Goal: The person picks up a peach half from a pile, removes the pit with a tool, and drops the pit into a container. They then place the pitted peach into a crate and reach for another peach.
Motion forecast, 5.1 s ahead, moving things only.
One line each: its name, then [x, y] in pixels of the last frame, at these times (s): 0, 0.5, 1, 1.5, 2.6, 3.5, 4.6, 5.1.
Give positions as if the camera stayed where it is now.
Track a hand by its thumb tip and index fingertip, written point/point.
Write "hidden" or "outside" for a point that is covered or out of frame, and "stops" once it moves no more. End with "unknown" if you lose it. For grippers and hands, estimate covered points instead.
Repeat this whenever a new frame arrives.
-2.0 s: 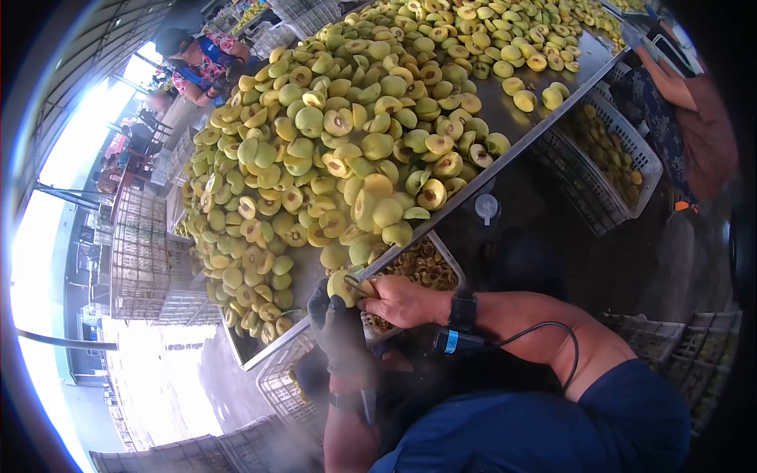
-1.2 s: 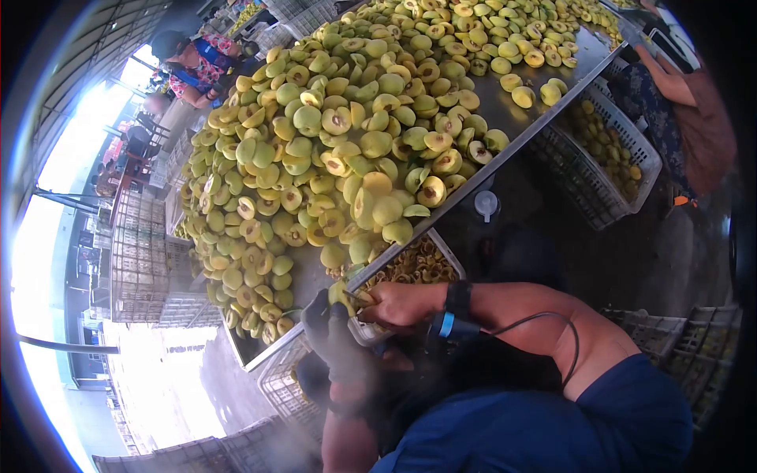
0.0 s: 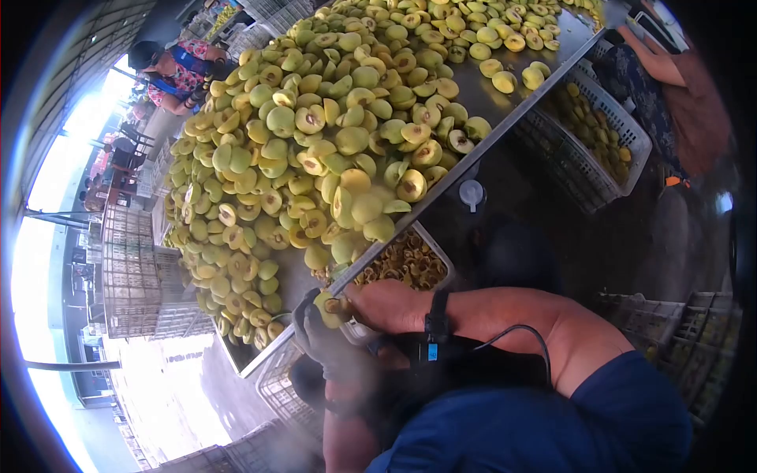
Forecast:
metal pitting tool: [343, 305] [343, 304] [346, 310] [347, 312] [347, 317] [353, 335] [345, 288] [343, 286]
yellow-green peach half: [330, 309] [326, 310] [333, 310] [332, 310] [332, 309] [342, 318] hidden hidden
yellow-green peach half: [316, 257] [316, 257] [316, 257] [316, 257] [316, 257] [316, 257] [301, 262] [323, 279]
left hand: [329, 307]/[322, 294] [316, 306]/[314, 294] [315, 314]/[317, 296] [318, 313]/[321, 297] [315, 310]/[324, 298] [342, 305]/[338, 294] [313, 269]/[299, 254] [320, 290]/[316, 268]
right hand: [343, 313]/[360, 301] [347, 316]/[355, 301] [351, 334]/[346, 330] [352, 332]/[341, 323] [348, 339]/[346, 339] [359, 362]/[376, 364] [345, 305]/[351, 306] [344, 310]/[351, 317]

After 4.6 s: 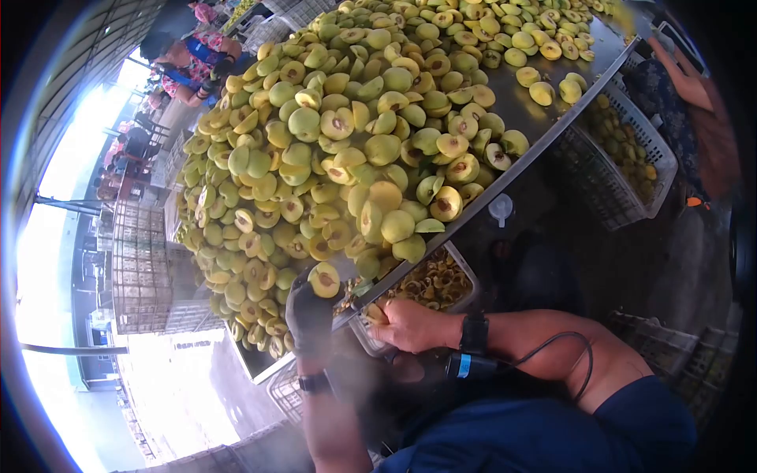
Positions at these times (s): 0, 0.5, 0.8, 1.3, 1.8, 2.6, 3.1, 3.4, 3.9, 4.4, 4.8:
metal pitting tool: [373, 312] [371, 312] [371, 322] [380, 354] [385, 337] [367, 296] [372, 312] [374, 309] [375, 350] [380, 334] [375, 312]
yellow-green peach half: [324, 279] [351, 303] [353, 312] [365, 324] hidden hidden hidden hidden hidden hidden hidden
yellow-green peach half: [321, 247] [321, 247] [321, 247] [321, 247] [321, 247] [343, 293] [349, 303] [358, 304] [361, 331] hidden hidden
left hand: [337, 287]/[322, 270] [348, 318]/[343, 293] [352, 306]/[342, 295] [348, 317]/[359, 312] [265, 363]/[266, 360] [342, 298]/[330, 286] [351, 316]/[337, 307] [359, 311]/[345, 299] [342, 321]/[354, 312] [259, 345]/[253, 336] [339, 230]/[334, 227]
right hand: [373, 331]/[377, 330] [372, 337]/[378, 344] [371, 336]/[378, 334] [378, 378]/[403, 377] [389, 360]/[397, 365] [372, 317]/[371, 309] [368, 340]/[362, 337] [377, 335]/[373, 328] [377, 373]/[396, 375] [380, 357]/[390, 359] [377, 332]/[380, 333]

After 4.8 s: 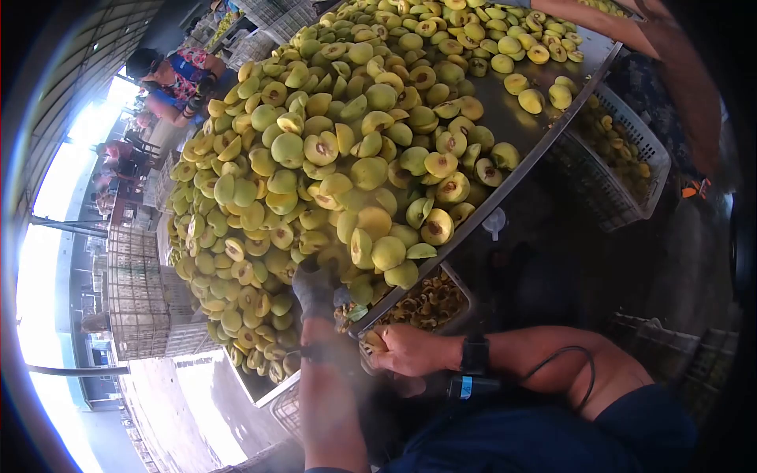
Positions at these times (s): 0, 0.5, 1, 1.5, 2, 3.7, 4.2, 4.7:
metal pitting tool: [370, 341] [370, 321] [369, 348] [377, 373] [373, 348] [371, 332] [364, 335] [368, 356]
yellow-green peach half: hidden [347, 315] [348, 339] [293, 385] hidden hidden hidden hidden
yellow-green peach half: hidden hidden hidden hidden [303, 242] [348, 327] [341, 336] [350, 347]
left hand: [330, 256]/[325, 252] [347, 320]/[337, 310] [343, 345]/[337, 326] [275, 376]/[277, 375] [306, 249]/[289, 226] [345, 343]/[332, 328] [346, 353]/[325, 335] [348, 341]/[340, 327]
right hand: [374, 360]/[377, 360] [373, 339]/[376, 332] [374, 370]/[367, 371] [380, 396]/[402, 396] [373, 366]/[384, 373] [371, 359]/[359, 344] [368, 362]/[364, 359] [376, 381]/[379, 381]

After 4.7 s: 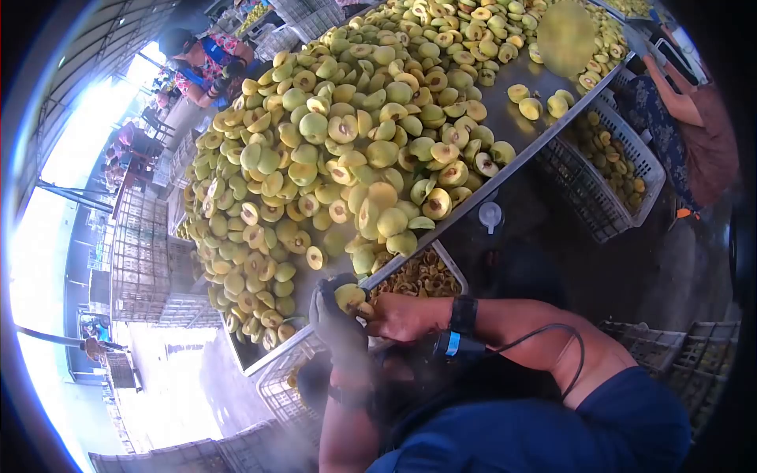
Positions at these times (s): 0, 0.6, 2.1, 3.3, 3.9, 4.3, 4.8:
metal pitting tool: [364, 310] [369, 334] [361, 281] [366, 293] [365, 305] [368, 326] [374, 315]
yellow-green peach half: [349, 298] [365, 317] hidden hidden hidden hidden hidden
yellow-green peach half: [315, 257] [315, 257] [332, 281] [346, 288] [351, 293] [321, 301] hidden
left hand: [348, 292]/[342, 279] [360, 305]/[364, 300] [329, 285]/[325, 267] [347, 300]/[338, 279] [333, 284]/[342, 277] [321, 291]/[314, 283] [277, 303]/[266, 295]
right hand: [370, 334]/[372, 336] [372, 358]/[387, 361] [365, 297]/[368, 289] [364, 316]/[353, 312] [367, 328]/[370, 330] [371, 349]/[391, 352] [374, 336]/[384, 344]

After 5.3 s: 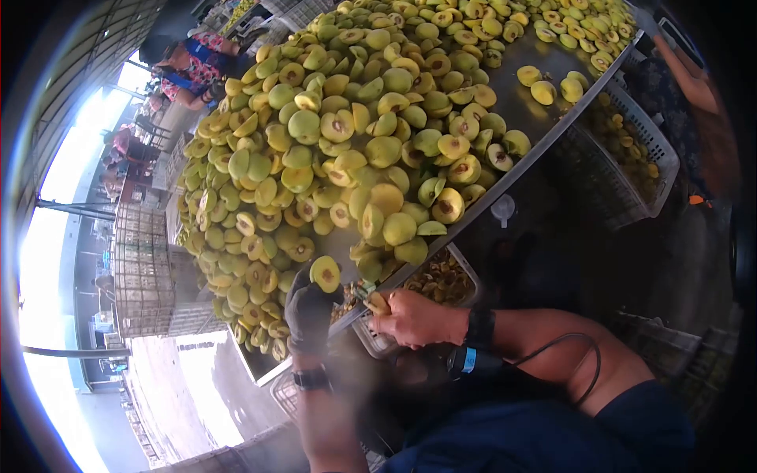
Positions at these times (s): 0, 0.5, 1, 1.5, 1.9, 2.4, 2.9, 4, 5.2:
metal pitting tool: [374, 302] [376, 318] [378, 335] [395, 319] [391, 308] [383, 301] [381, 315] [398, 330] [390, 285]
yellow-green peach half: [325, 273] [357, 311] [363, 313] [285, 375] hidden hidden hidden hidden hidden
yellow-green peach half: hidden hidden [370, 275] [370, 275] [363, 264] [355, 301] [362, 317] hidden hidden
yellow-green peach half: hidden hidden hidden hidden hidden [362, 254] [362, 254] [362, 254] [369, 279]
left hand: [337, 289]/[328, 268] [369, 315]/[358, 297] [333, 300]/[348, 293] [265, 361]/[272, 358] [365, 279]/[353, 254] [351, 310]/[346, 292] [368, 310]/[361, 294] [272, 358]/[272, 355] [363, 289]/[358, 267]
right hand: [373, 325]/[378, 327] [376, 340]/[375, 341] [379, 361]/[394, 367] [392, 343]/[404, 347] [392, 327]/[401, 333] [382, 326]/[389, 330] [384, 336]/[380, 334] [400, 356]/[414, 362] [394, 304]/[398, 297]

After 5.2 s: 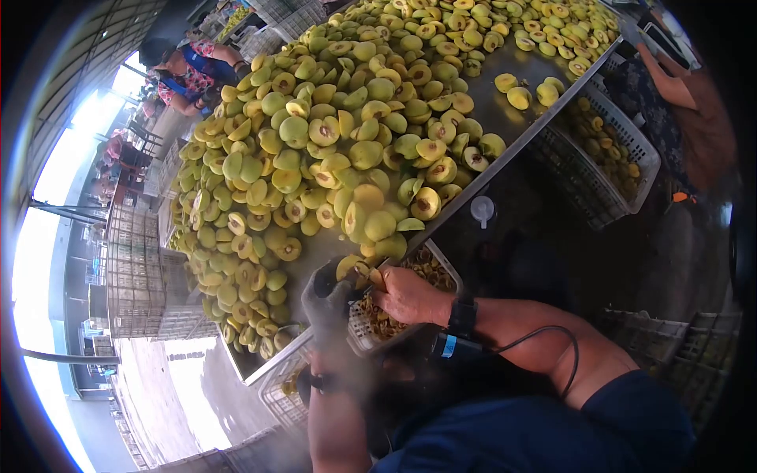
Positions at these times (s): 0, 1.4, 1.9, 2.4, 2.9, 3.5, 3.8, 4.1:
metal pitting tool: [371, 277] [376, 334] [373, 302] [359, 300] [364, 306] [363, 336] [380, 325] [377, 325]
yellow-green peach half: [354, 266] [354, 266] [346, 260] [323, 304] [347, 304] [356, 318] [320, 328] hidden
left hand: [346, 281]/[341, 261] [272, 351]/[274, 350] [357, 267]/[345, 252] [328, 296]/[320, 276] [343, 304]/[338, 288] [340, 309]/[343, 293] [304, 319]/[310, 303] [258, 367]/[249, 360]
right hand: [375, 294]/[379, 289] [384, 362]/[398, 363] [371, 324]/[386, 332] [358, 322]/[366, 322] [364, 328]/[361, 326] [376, 360]/[380, 368] [387, 341]/[382, 337] [392, 336]/[392, 329]

